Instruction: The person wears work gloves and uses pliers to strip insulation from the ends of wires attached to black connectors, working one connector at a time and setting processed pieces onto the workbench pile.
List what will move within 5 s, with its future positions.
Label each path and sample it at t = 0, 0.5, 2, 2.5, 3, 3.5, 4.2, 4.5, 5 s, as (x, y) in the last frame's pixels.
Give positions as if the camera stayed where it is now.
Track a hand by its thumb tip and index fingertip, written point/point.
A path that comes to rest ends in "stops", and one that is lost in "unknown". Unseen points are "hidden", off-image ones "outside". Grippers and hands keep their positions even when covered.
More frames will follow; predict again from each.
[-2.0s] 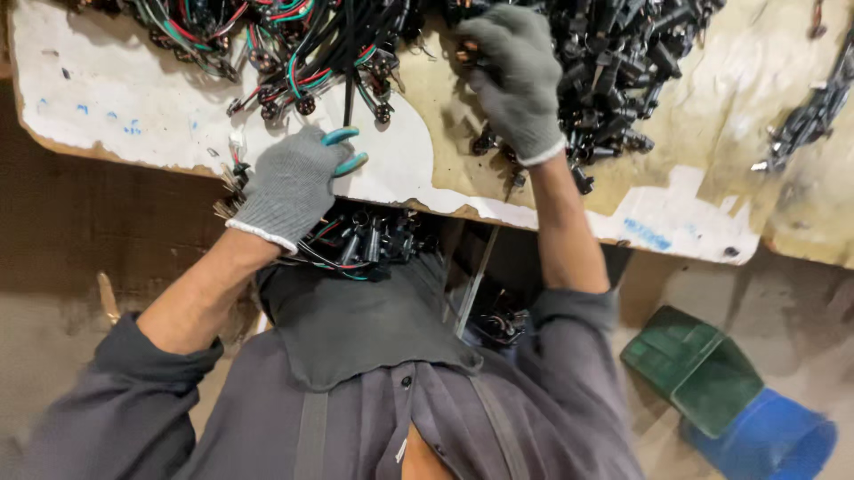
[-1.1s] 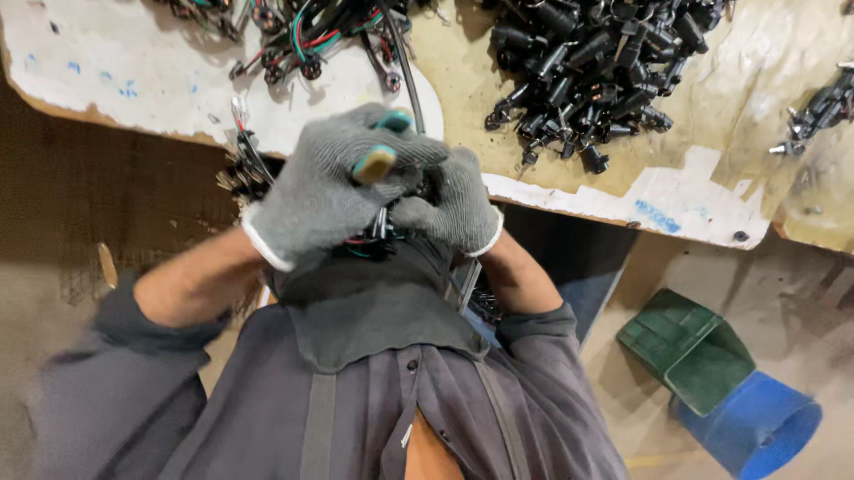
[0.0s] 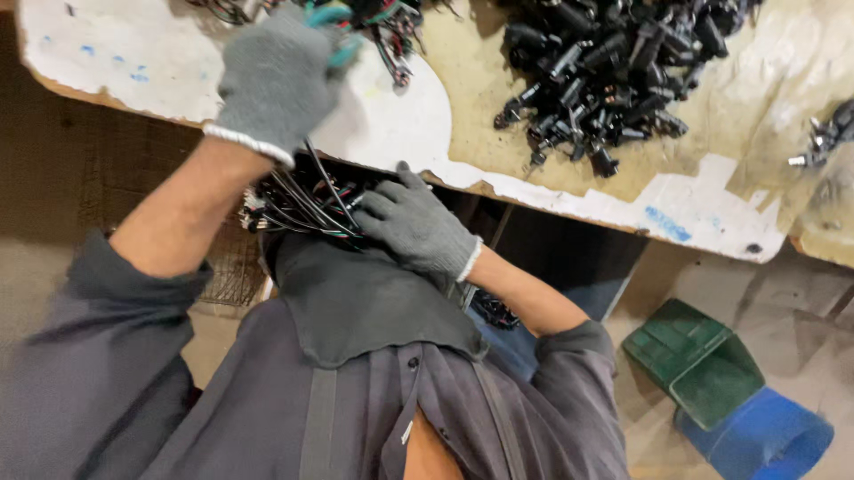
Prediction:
teal-handled pliers: (334, 33) (355, 83) (404, 133) (357, 203) (417, 53) (329, 80) (373, 85) (386, 95) (385, 86)
black cable with colored wires: hidden (385, 40) (439, 75) (374, 105) hidden hidden hidden hidden hidden
black cylindrical connector: hidden hidden hidden hidden hidden hidden (506, 134) (500, 178) (477, 175)
left hand: (348, 62)/(327, 49) (381, 131)/(352, 121) (438, 174)/(448, 153) (392, 226)/(387, 203) (442, 76)/(422, 65) (341, 95)/(335, 88) (367, 99)/(377, 73) (384, 113)/(386, 93) (396, 112)/(389, 75)
right hand: (370, 248)/(357, 219) (416, 242)/(400, 209) (416, 231)/(431, 143) (397, 236)/(401, 191) (414, 209)/(420, 190) (546, 71)/(550, 76) (532, 143)/(490, 123) (500, 177)/(480, 171) (440, 162)/(456, 160)

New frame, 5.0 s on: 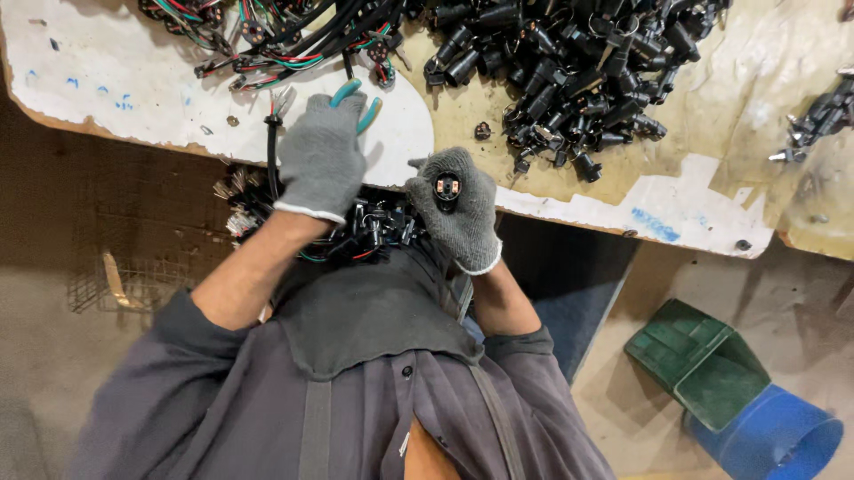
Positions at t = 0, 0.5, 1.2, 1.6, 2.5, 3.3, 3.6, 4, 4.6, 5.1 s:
teal-handled pliers: (355, 107) (354, 147) (196, 86) (435, 243) hidden (365, 86) (350, 111) (364, 126) (343, 117) (324, 106)
black cylindrical connector: (447, 189) (422, 197) (408, 195) (395, 210) (368, 242) hidden hidden hidden hidden hidden
black cable with colored wires: (348, 61) (405, 97) (408, 100) (387, 103) (306, 205) hidden hidden hidden hidden hidden
black cylindrical connector: hidden hidden hidden hidden hidden hidden hidden (475, 78) (460, 185) (443, 204)
black cable with colored wires: hidden hidden hidden hidden hidden (437, 49) (430, 65) (436, 66) (427, 80) (433, 89)
left hand: (367, 132)/(358, 96) (399, 176)/(410, 144) (308, 128)/(298, 96) (458, 255)/(453, 218) unknown
right hand: (410, 178)/(426, 176) (382, 233)/(400, 166) (364, 214)/(393, 190) (393, 197)/(391, 174) (380, 252)/(369, 239) (469, 74)/(453, 53) (453, 88)/(445, 63) (459, 90)/(480, 56) (430, 178)/(449, 167) (409, 197)/(431, 180)

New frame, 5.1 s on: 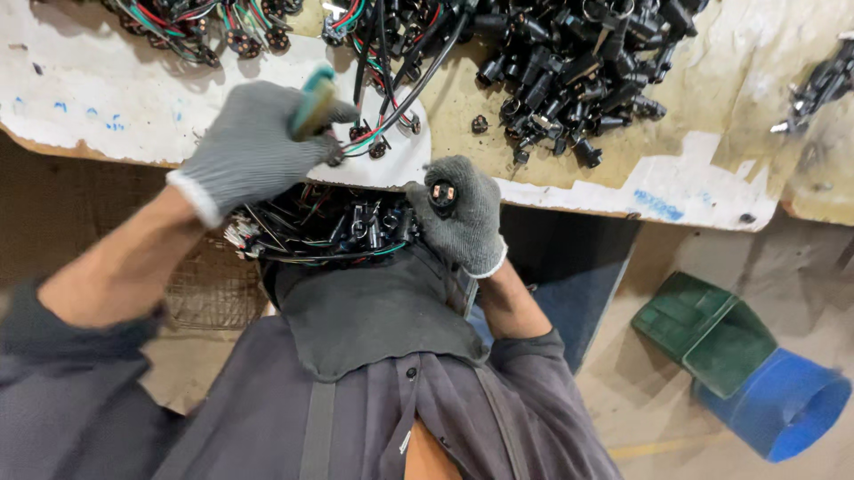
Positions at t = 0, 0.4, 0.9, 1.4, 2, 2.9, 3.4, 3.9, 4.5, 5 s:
teal-handled pliers: (314, 107) (383, 183) (393, 188) (435, 395) (318, 95) (261, 58) (362, 141) (367, 126) (409, 141) (366, 162)
black cylindrical connector: (442, 196) (425, 210) hidden hidden hidden hidden hidden hidden hidden hidden
black cable with colored wires: (424, 80) (452, 125) (447, 133) (373, 176) hidden hidden hidden hidden hidden hidden
black cylindrical connector: hidden hidden hidden hidden hidden (446, 161) (442, 179) (437, 179) (363, 245) hidden
black cable with colored wires: hidden hidden hidden hidden (351, 71) (378, 16) (432, 65) (413, 81) (263, 225) hidden
left hand: (342, 145)/(358, 121) (404, 203)/(421, 175) (411, 210)/(424, 177) (429, 320)/(444, 297) (344, 143)/(319, 126) (318, 96)/(329, 62) (409, 171)/(417, 144) (391, 176)/(395, 169) (423, 172)/(408, 156) (369, 186)/(353, 170)
right hand: (407, 192)/(428, 173) (390, 244)/(391, 177) (388, 229)/(394, 200) (393, 250)/(395, 238) (459, 58)/(452, 32) (428, 147)/(438, 137) (414, 188)/(417, 158) (394, 195)/(407, 172) (374, 278)/(374, 243) (474, 67)/(475, 51)

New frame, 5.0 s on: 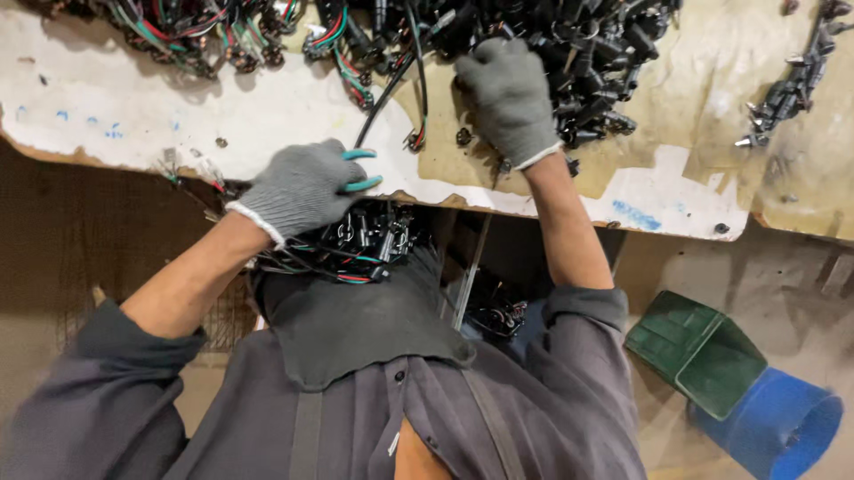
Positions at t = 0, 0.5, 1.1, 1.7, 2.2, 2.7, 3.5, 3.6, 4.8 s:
teal-handled pliers: (358, 171) (327, 133) (294, 112) (397, 177) (387, 155) (383, 134) (368, 128) (369, 140) (452, 126)
black cylindrical connector: (464, 85) (497, 138) (433, 193) (471, 201) (457, 188) (455, 171) (420, 172) (424, 171) hidden
black cable with colored wires: (384, 96) (393, 97) (405, 95) (422, 109) (424, 100) (425, 78) (430, 112) (426, 113) hidden
left hand: (361, 193)/(346, 178) (327, 147)/(327, 138) (354, 148)/(360, 123) (384, 176)/(372, 172) (384, 171)/(369, 160) (364, 151)/(365, 145) (396, 174)/(405, 148) (399, 174)/(406, 151) (480, 157)/(438, 139)
right hand: (460, 82)/(461, 67) (510, 136)/(480, 131) (396, 194)/(420, 175) (445, 197)/(466, 196) (430, 182)/(450, 178) (430, 163)/(445, 164) (398, 183)/(399, 133) (400, 172)/(395, 139) (401, 232)/(409, 223)

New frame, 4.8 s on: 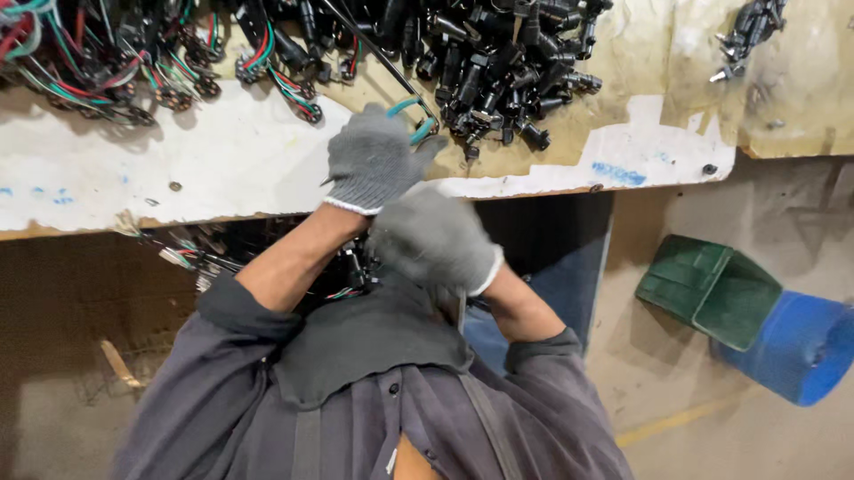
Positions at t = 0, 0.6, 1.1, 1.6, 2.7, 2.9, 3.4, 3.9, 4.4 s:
teal-handled pliers: (411, 120) (294, 134) (339, 144) (331, 118) (368, 200) (364, 190) (255, 22) (278, 140) (290, 130)
black cylindrical connector: hidden (453, 17) (418, 158) (402, 155) hidden hidden hidden hidden hidden
black cable with colored wires: (380, 56) (308, 32) (325, 56) (320, 41) (305, 136) (241, 171) hidden hidden hidden
black cable with colored wires: hidden hidden hidden hidden hidden hidden hidden (271, 63) (253, 58)
left hand: (445, 147)/(399, 135) (315, 145)/(307, 135) (327, 148)/(316, 146) (341, 152)/(325, 137) (391, 236)/(379, 249) (376, 215)/(362, 226) (280, 47)/(251, 37) (312, 163)/(288, 150) (304, 164)/(279, 148)
right hand: (376, 242)/(382, 232) (426, 19)/outside (413, 151)/(412, 156) (375, 152)/(387, 139) (334, 242)/(329, 216) (347, 287)/(339, 253) (245, 144)/(260, 120) (341, 74)/(341, 49) outside

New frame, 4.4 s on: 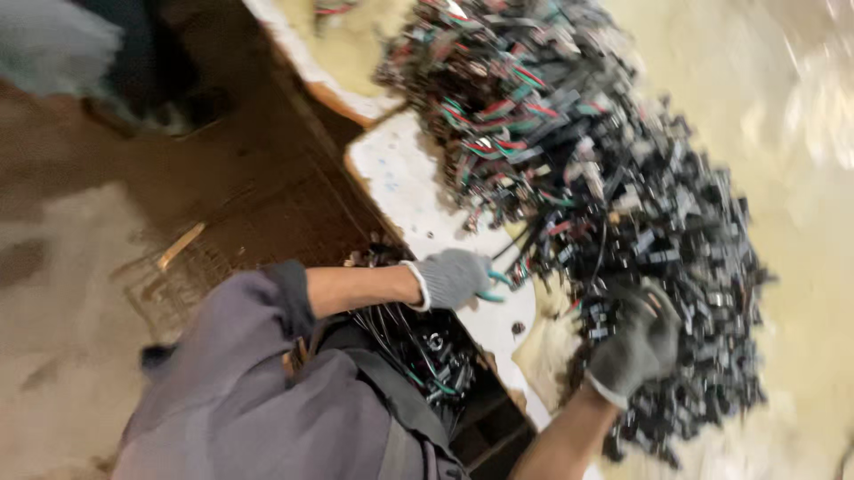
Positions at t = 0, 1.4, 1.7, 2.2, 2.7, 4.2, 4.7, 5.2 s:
teal-handled pliers: (491, 287) (490, 244) outside (454, 272) (466, 289) (520, 306) (504, 380) (479, 314)
black cylindrical connector: (649, 304) (505, 363) hidden hidden hidden hidden hidden hidden
black cable with colored wires: (520, 247) (542, 313) (438, 309) hidden hidden hidden hidden hidden
black cylindrical connector: hidden hidden hidden hidden (597, 321) (511, 347) (469, 363) (430, 378)
black cable with colored wires: hidden hidden (540, 255) (510, 255) (520, 249) (564, 278) (523, 290) (428, 318)
left hand: (476, 307)/(473, 286) (522, 337)/(527, 340) outside/(493, 464) (456, 294)/(455, 286) (460, 294)/(467, 296) (523, 328)/(544, 320) (534, 383)/(537, 367) unknown
right hand: (633, 296)/(649, 287) (476, 348)/(493, 353) (437, 388)/(441, 372) (569, 353)/(584, 339) (584, 324)/(613, 314) (488, 343)/(498, 323) (485, 341)/(496, 326) (420, 401)/(418, 384)

